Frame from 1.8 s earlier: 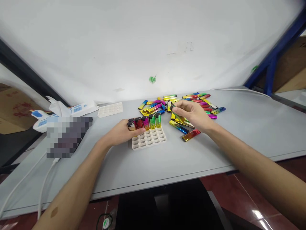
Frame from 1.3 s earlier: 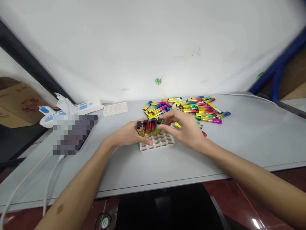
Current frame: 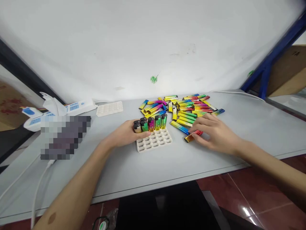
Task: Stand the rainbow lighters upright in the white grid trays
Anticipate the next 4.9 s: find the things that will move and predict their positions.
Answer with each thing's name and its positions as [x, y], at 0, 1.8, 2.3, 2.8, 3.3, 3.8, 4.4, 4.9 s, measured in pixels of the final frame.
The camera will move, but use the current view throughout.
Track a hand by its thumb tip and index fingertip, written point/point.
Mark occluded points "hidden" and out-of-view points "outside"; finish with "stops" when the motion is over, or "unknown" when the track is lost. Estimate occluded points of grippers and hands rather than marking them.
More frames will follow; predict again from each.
red-gold lighter: [194, 135] [178, 112] [179, 112] [183, 111] [183, 111] [169, 121] [155, 128] [158, 126]
left hand: [152, 134]/[143, 134] [152, 136]/[150, 129] [153, 135]/[150, 129] [153, 135]/[149, 130] [153, 135]/[149, 131] [155, 135]/[152, 129] [155, 137]/[152, 129] [155, 135]/[152, 125]
right hand: [193, 135]/[190, 135] [175, 106]/[170, 107] [176, 106]/[180, 122] [180, 102]/[183, 119] [181, 100]/[179, 116] [168, 120]/[168, 119] [158, 131]/[156, 126] [163, 125]/[161, 122]

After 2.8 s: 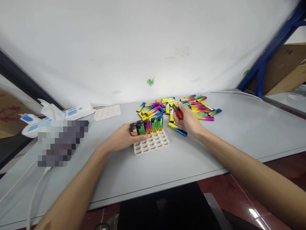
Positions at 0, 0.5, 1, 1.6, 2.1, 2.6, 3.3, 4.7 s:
red-gold lighter: [178, 113] [178, 113] [164, 123] [150, 131] [153, 129] [154, 128] [151, 128] [151, 128]
blue-gold lighter: [177, 129] [177, 129] [177, 129] [177, 129] [177, 129] [177, 129] [177, 129] [178, 104]
left hand: [150, 138]/[147, 133] [150, 138]/[147, 134] [151, 137]/[149, 131] [151, 139]/[149, 132] [152, 138]/[149, 128] [155, 131]/[149, 119] [153, 128]/[148, 129] [150, 129]/[147, 120]
right hand: [176, 103]/[180, 121] [176, 102]/[175, 118] [163, 122]/[164, 121] [154, 134]/[152, 129] [159, 128]/[157, 125] [158, 129]/[156, 126] [173, 113]/[172, 113] [178, 108]/[176, 97]

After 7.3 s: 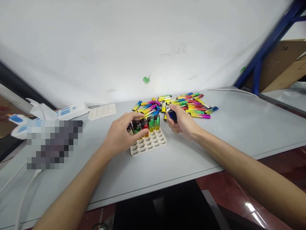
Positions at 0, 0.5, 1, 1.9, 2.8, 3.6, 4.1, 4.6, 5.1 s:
blue-gold lighter: [172, 116] [172, 116] [169, 118] [156, 125] [151, 127] stops
silver-gold lighter: hidden hidden hidden hidden hidden [171, 122] [171, 111] [174, 112] [178, 112]
right hand: [168, 105]/[174, 121] [168, 103]/[173, 121] [165, 105]/[169, 124] [154, 128]/[155, 120] [154, 128]/[151, 125] [168, 123]/[172, 122] [170, 108]/[175, 108] [170, 107]/[166, 110] [173, 98]/[176, 115]

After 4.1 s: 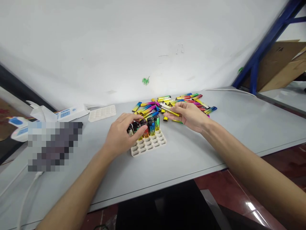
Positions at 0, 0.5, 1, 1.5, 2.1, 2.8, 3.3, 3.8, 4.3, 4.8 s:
silver-gold lighter: [171, 111] [173, 113] [177, 112] [177, 111] [173, 114] [159, 123] [158, 125] stops
right hand: [170, 108]/[174, 108] [170, 107]/[166, 111] [172, 98]/[176, 116] [173, 99]/[180, 116] [170, 101]/[171, 117] [159, 122]/[162, 119] [157, 127]/[162, 120] [171, 110]/[172, 113] [162, 123]/[169, 121] [170, 115]/[171, 117]

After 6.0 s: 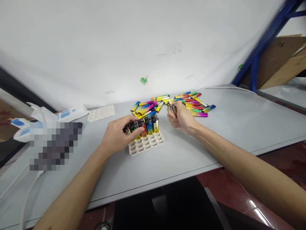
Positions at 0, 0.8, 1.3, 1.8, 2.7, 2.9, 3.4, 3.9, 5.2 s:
silver-gold lighter: [173, 109] [173, 109] [150, 131] [128, 137] stops
green-gold lighter: hidden hidden hidden [176, 123] [184, 119] [185, 121] [169, 108] [172, 116] [170, 119]
left hand: [142, 127]/[138, 122] [139, 124]/[137, 118] [115, 108]/[134, 119] [114, 109]/[137, 118] [131, 115]/[136, 120] stops
right hand: [170, 101]/[176, 115] [173, 95]/[173, 113] [145, 124]/[147, 119] [129, 142]/[129, 135] [187, 122]/[191, 121] [187, 124]/[192, 123] [166, 101]/[166, 110] [169, 107]/[175, 121] [165, 108]/[166, 119]

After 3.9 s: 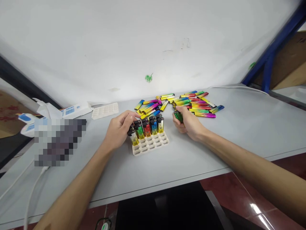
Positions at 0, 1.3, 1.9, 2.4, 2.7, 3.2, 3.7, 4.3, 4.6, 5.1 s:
green-gold lighter: [178, 116] [175, 119] [169, 126] [139, 135] [139, 136] [140, 131] stops
green-gold lighter: [182, 115] [182, 115] [182, 115] [182, 115] [182, 115] [182, 115] [178, 118] [172, 115] [176, 112] [184, 110]
left hand: [134, 113]/[139, 119] [134, 112]/[139, 119] [123, 109]/[143, 119] [120, 108]/[143, 118] [121, 107]/[142, 118] [150, 132]/[146, 121] [149, 132]/[146, 120] [148, 129]/[146, 121] [149, 129]/[146, 121] [150, 131]/[146, 121]
right hand: [175, 106]/[180, 121] [171, 107]/[171, 119] [162, 124]/[164, 123] [141, 137]/[140, 130] [142, 136]/[142, 134] [180, 107]/[184, 111] [180, 121]/[179, 118] [172, 110]/[171, 107] [173, 105]/[173, 104] [182, 95]/[186, 112]

